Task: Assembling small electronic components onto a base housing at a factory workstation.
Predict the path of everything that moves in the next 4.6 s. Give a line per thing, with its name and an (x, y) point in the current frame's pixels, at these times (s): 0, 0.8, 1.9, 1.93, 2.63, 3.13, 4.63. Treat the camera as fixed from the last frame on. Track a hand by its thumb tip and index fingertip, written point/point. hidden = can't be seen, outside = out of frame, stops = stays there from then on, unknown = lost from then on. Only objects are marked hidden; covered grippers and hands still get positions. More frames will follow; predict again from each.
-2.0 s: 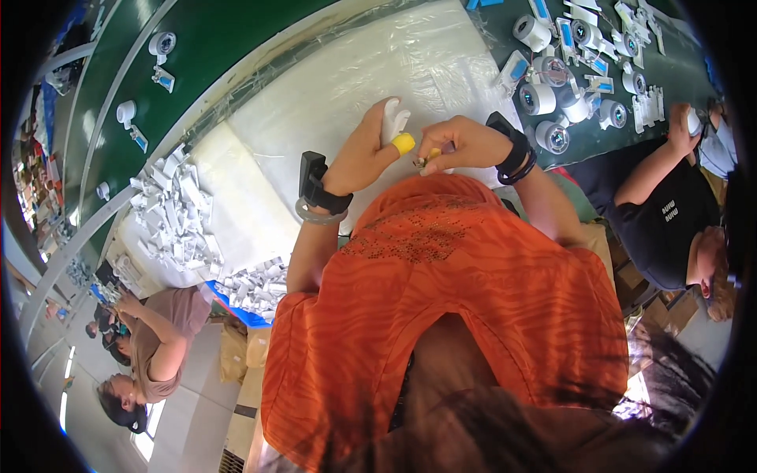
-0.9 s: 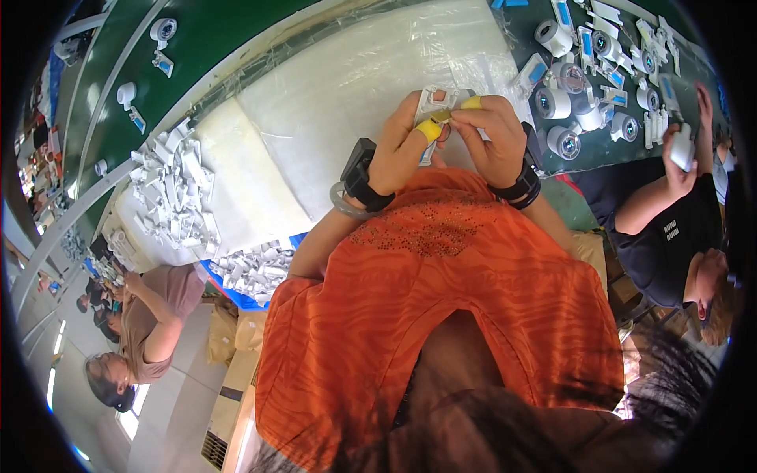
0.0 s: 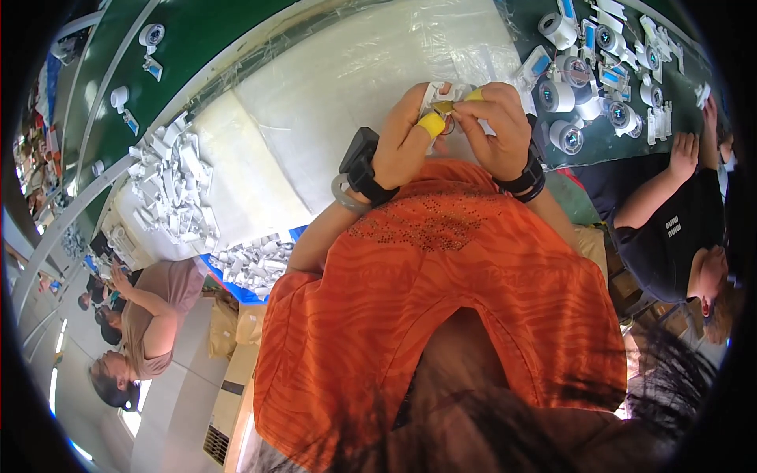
white mini fan with wired battery handle: (444, 99) (441, 97) (477, 86) (484, 86) (488, 87) (489, 87) (160, 19)
left hand: (435, 119)/(448, 90) (433, 109)/(445, 95) (420, 115)/(423, 112) (420, 115)/(423, 112) (424, 119)/(426, 115) (425, 121)/(427, 117) (431, 119)/(443, 117)

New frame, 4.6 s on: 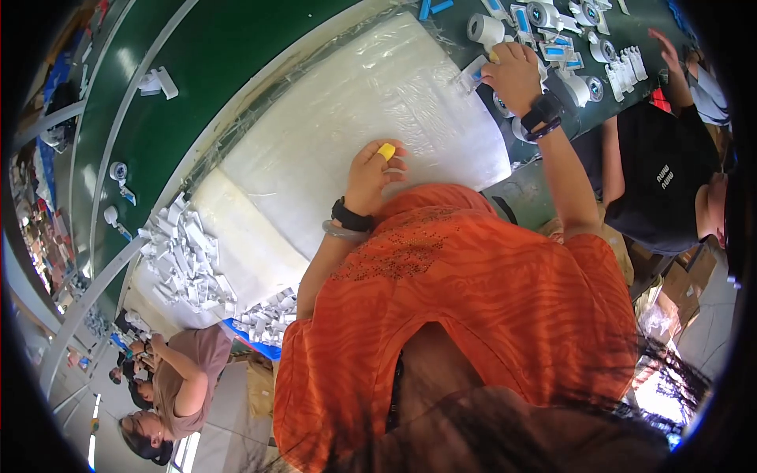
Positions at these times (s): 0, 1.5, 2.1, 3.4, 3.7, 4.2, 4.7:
white mini fan with wired battery handle: (486, 35) (381, 136) (389, 134) (394, 138) (396, 140) stops
left hand: (388, 151)/(399, 146) (375, 142)/(381, 120) (387, 155)/(391, 127) (398, 158)/(395, 126) (399, 162)/(397, 129) (399, 155)/(402, 138) (398, 162)/(411, 145)
right hand: (488, 81)/(486, 72) (412, 139)/(404, 125) (407, 146)/(404, 139) (412, 150)/(409, 144) (415, 151)/(412, 145) (411, 150)/(411, 144) (423, 127)/(412, 104)

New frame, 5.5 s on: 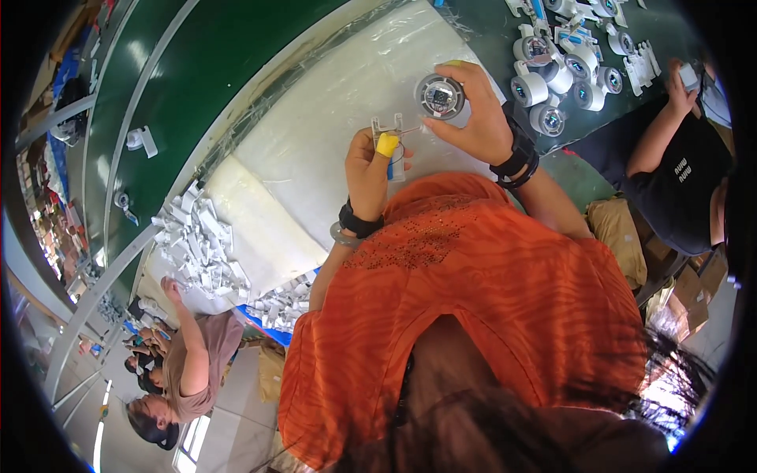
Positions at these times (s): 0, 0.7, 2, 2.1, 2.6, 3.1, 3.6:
white mini fan with wired battery handle: (435, 99) (441, 108) (435, 112) (436, 112) (335, 108) (162, 143) (162, 143)
left hand: (389, 138)/(390, 133) (395, 141)/(397, 139) (396, 144)/(400, 137) (396, 143)/(399, 136) (295, 103)/(309, 96) (301, 119)/(310, 106) (353, 123)/(361, 111)

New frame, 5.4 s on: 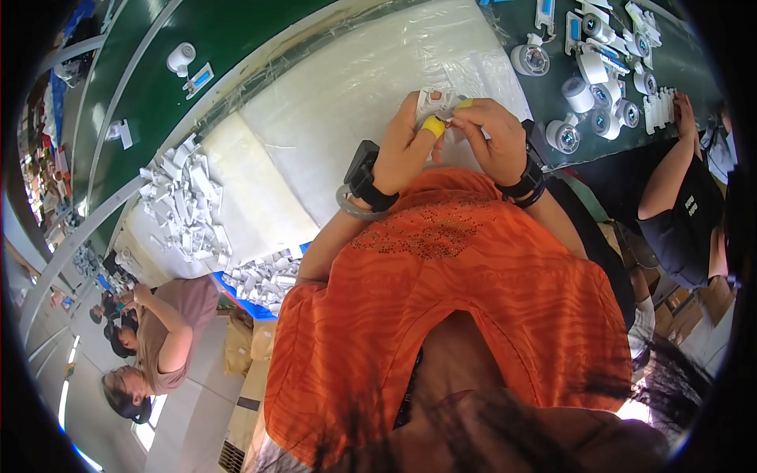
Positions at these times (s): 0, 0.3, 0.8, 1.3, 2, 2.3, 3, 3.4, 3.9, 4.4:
white mini fan with wired battery handle: (440, 104) (444, 106) (446, 105) (447, 106) (449, 110) (452, 115) (474, 93) stops
left hand: (432, 124)/(443, 102) (436, 130)/(446, 105) (439, 131)/(447, 106) (441, 130)/(449, 105) (444, 123)/(450, 107) (449, 132)/(457, 109) (423, 122)/(422, 116) stops
right hand: (459, 124)/(457, 114) (457, 125)/(457, 115) (459, 125)/(458, 116) (458, 123)/(458, 114) (457, 130)/(460, 119) (460, 109)/(451, 83) (460, 109)/(482, 65) (460, 110)/(480, 66) unknown

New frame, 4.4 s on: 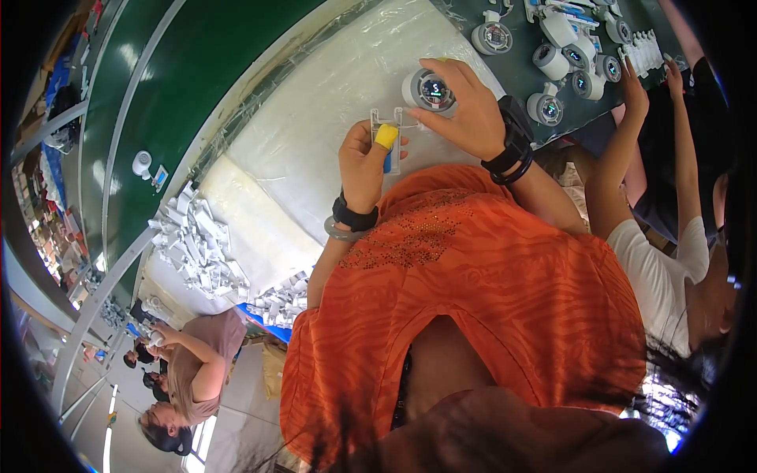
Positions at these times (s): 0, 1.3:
white mini fan with wired battery handle: (425, 93) (207, 73)
left hand: (388, 132)/(388, 125) (190, 82)/(197, 69)

